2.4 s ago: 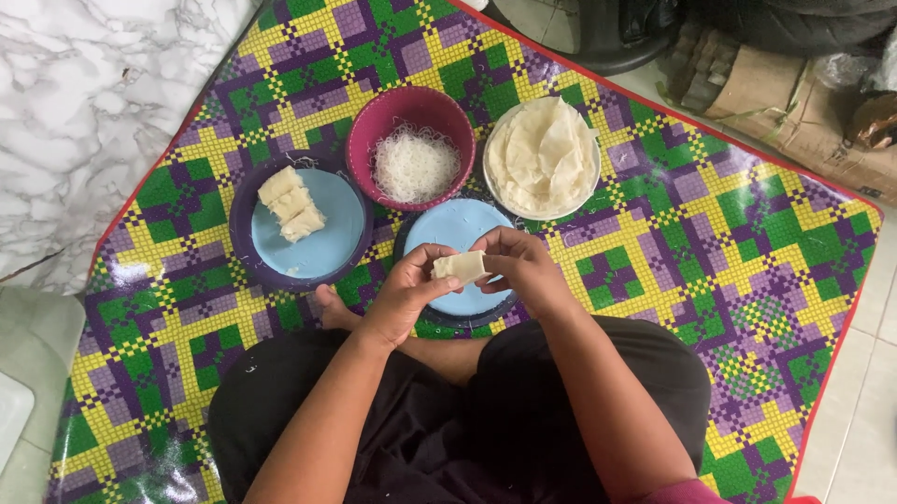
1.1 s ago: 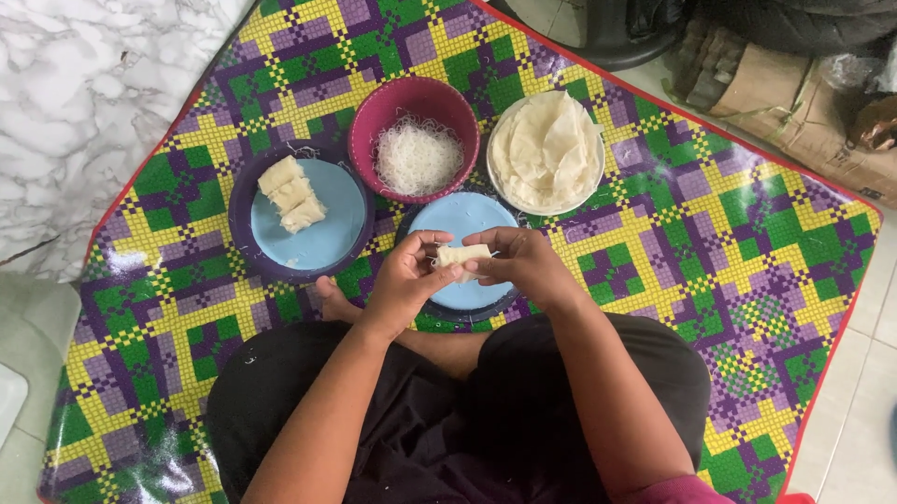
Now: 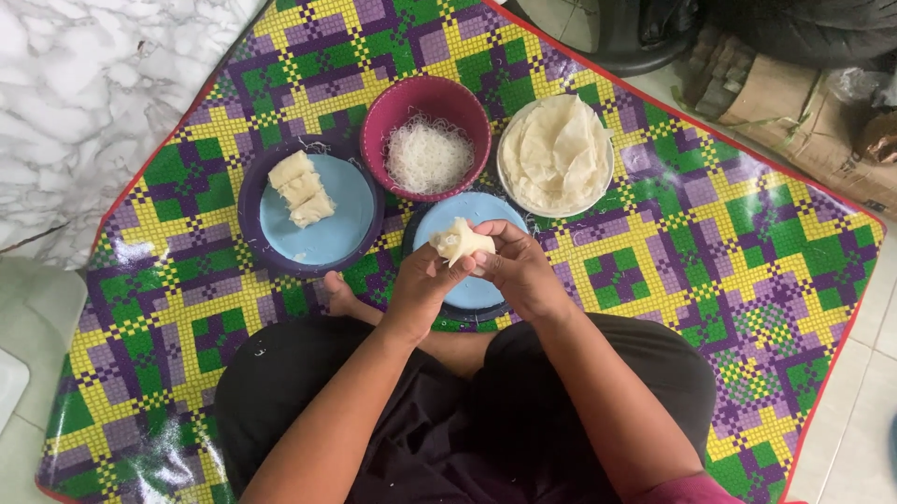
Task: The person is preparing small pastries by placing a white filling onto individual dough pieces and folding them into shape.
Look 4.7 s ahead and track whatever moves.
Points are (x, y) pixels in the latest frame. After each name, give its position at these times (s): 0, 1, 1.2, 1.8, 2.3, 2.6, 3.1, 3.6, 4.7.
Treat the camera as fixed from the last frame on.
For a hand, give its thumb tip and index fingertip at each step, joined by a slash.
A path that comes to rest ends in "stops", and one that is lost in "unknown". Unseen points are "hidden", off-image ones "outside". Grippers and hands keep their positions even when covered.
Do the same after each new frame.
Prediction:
cream-colored filled pastry roll: (461, 244) (466, 251) (467, 248) (475, 252) (472, 241) (477, 238) (482, 241) stops
left hand: (474, 260)/(471, 242) (454, 250)/(463, 238) (469, 266)/(448, 212) (472, 259)/(466, 233) (473, 249)/(463, 227) (472, 249)/(463, 225) (466, 247)/(462, 223) (462, 246)/(461, 231) (482, 265)/(469, 235)
right hand: (472, 254)/(474, 229) (456, 266)/(462, 243) (475, 253)/(475, 238) (485, 265)/(482, 241) (472, 248)/(475, 225) (474, 245)/(478, 228) (482, 243)/(484, 225) (487, 245)/(484, 228) (483, 258)/(487, 238)

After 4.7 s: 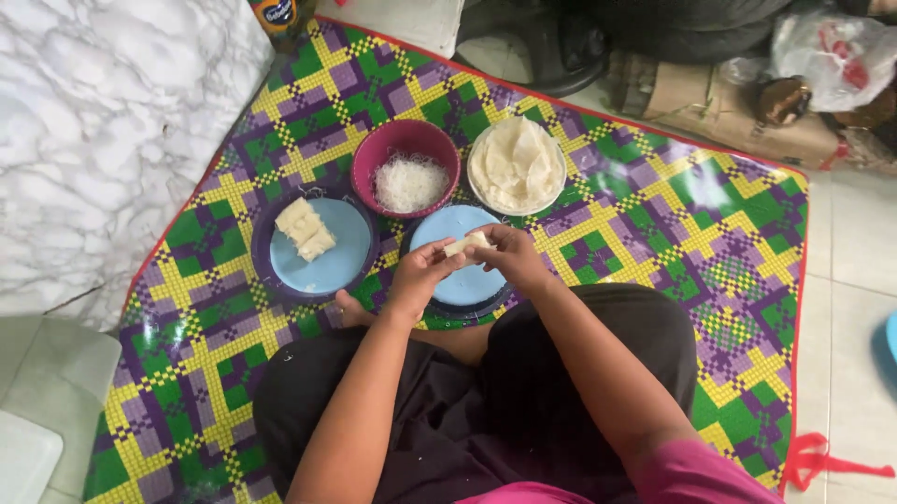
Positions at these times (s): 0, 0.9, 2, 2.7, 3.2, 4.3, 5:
cream-colored filled pastry roll: (467, 245) (464, 260) (477, 290) (470, 327) (477, 316) (447, 236) (462, 225)
left hand: (468, 256)/(455, 241) (475, 279)/(462, 247) (469, 304)/(482, 250) (459, 339)/(481, 252) (461, 328)/(479, 248) (450, 256)/(430, 206) (469, 239)/(458, 213)
right hand: (468, 253)/(469, 239) (467, 265)/(468, 252) (541, 232)/(473, 229) (466, 257)/(464, 250) (522, 223)/(525, 215) (493, 232)/(485, 187) (468, 244)/(467, 213)

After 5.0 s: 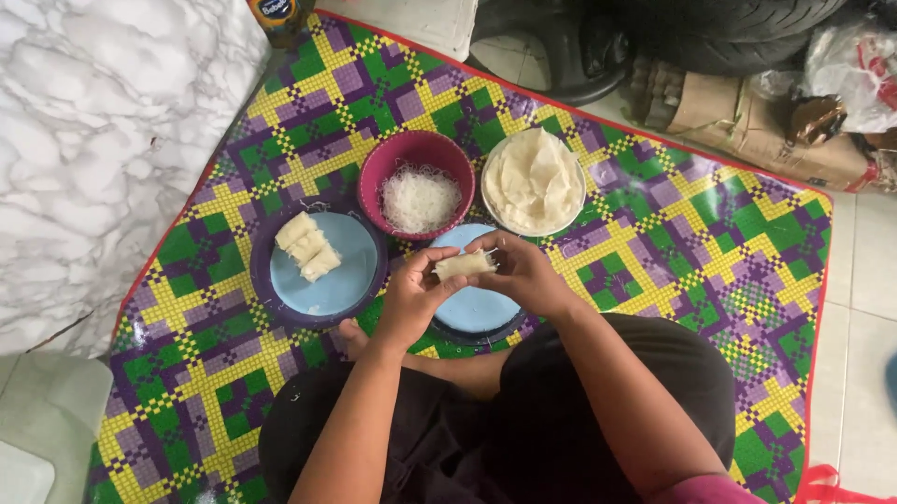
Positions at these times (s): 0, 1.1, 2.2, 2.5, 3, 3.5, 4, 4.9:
cream-colored filled pastry roll: (464, 266) (445, 263) (443, 263) (444, 265) (463, 286) (493, 315) (446, 261) (445, 258)
left hand: (471, 284)/(459, 250) (454, 278)/(439, 248) (438, 276)/(433, 247) (442, 276)/(436, 247) (461, 303)/(459, 261) (487, 335)/(478, 253) (452, 273)/(438, 244) (456, 273)/(438, 246)
right hand: (470, 287)/(469, 252) (531, 225)/(495, 232) (507, 246)/(505, 196) (568, 215)/(495, 211) (528, 257)/(517, 186) (557, 230)/(497, 197) (474, 271)/(479, 256) (476, 263)/(471, 249)

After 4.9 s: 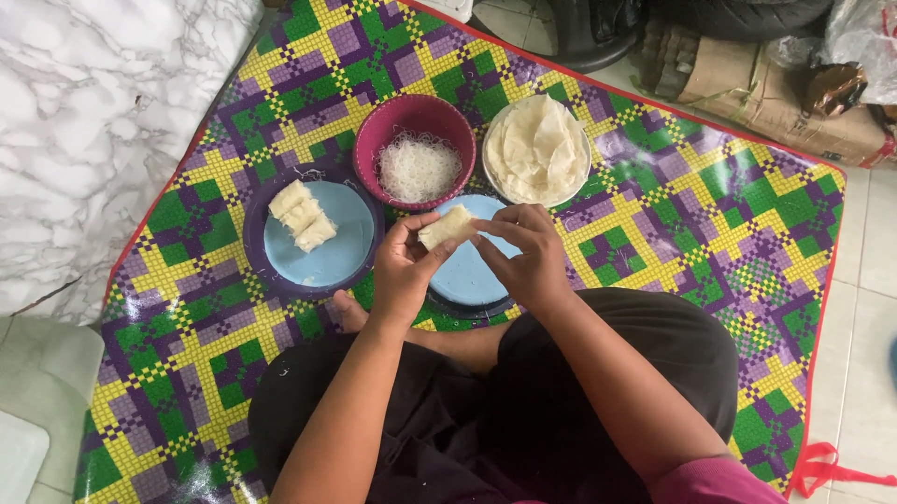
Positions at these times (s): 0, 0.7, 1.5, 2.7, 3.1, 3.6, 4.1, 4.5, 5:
cream-colored filled pastry roll: (446, 230) (447, 230) (446, 231) (452, 234) (452, 235) (456, 239) (463, 250) (459, 243) (450, 237)
left hand: (458, 245)/(438, 217) (456, 246)/(439, 216) (455, 247)/(437, 217) (462, 251)/(443, 222) (464, 250)/(445, 222) (464, 255)/(449, 228) (473, 265)/(461, 237) (468, 262)/(453, 229) (458, 253)/(443, 220)
right hand: (478, 234)/(473, 219) (478, 232)/(481, 222) (477, 231)/(477, 223) (471, 242)/(478, 231) (473, 238)/(475, 236) (488, 227)/(491, 218) (484, 240)/(475, 232) (500, 222)/(514, 210) (501, 219)/(521, 218)

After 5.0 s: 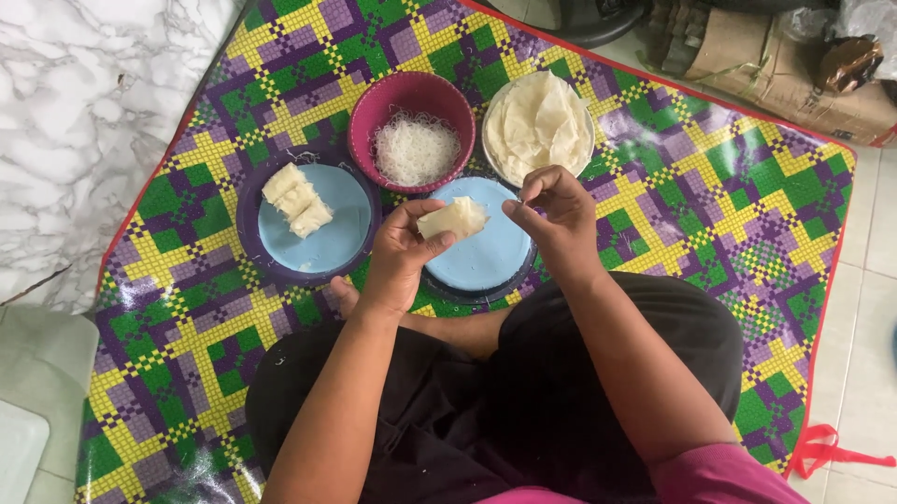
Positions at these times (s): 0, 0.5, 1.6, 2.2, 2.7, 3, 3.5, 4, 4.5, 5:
cream-colored filled pastry roll: (450, 221) (449, 220) (439, 210) (439, 211) (439, 211) (439, 209) (440, 208) (440, 220) (437, 233) (438, 245)
left hand: (458, 238)/(442, 204) (456, 237)/(439, 202) (435, 223)/(427, 197) (435, 223)/(427, 196) (436, 223)/(427, 196) (436, 222)/(427, 195) (448, 224)/(428, 195) (453, 232)/(433, 203) (453, 247)/(432, 216) (453, 261)/(435, 229)
right hand: (503, 202)/(524, 202) (515, 186)/(510, 184) (491, 212)/(509, 199) (502, 193)/(499, 173) (517, 177)/(498, 179) (525, 200)/(508, 170) (481, 216)/(484, 202) (473, 225)/(471, 211) (467, 234)/(466, 223) (468, 256)/(468, 247)

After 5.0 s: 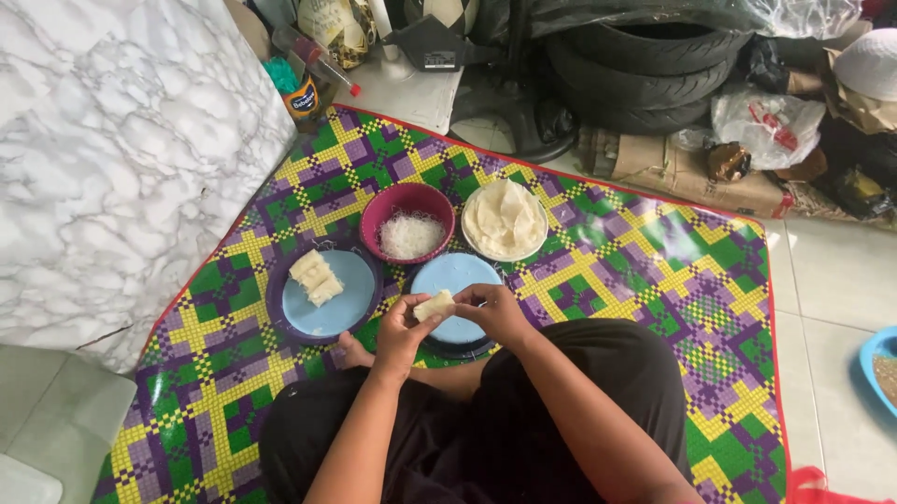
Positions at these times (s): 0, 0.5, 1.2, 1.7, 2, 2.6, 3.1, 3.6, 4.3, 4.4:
cream-colored filled pastry roll: (433, 307) (437, 320) (426, 329) (426, 323) (426, 325) (426, 313) stops
left hand: (445, 319)/(431, 298) (446, 331)/(434, 310) (437, 339)/(423, 317) (429, 334)/(418, 313) (431, 335)/(421, 315) (427, 322)/(417, 303) stops
right hand: (455, 311)/(455, 306) (458, 320)/(456, 320) (455, 326)/(447, 329) (458, 327)/(453, 319) (459, 321)/(453, 315) (473, 302)/(462, 293) (459, 305)/(454, 303) (463, 309)/(457, 303) (463, 307)/(453, 300) (469, 305)/(459, 296)

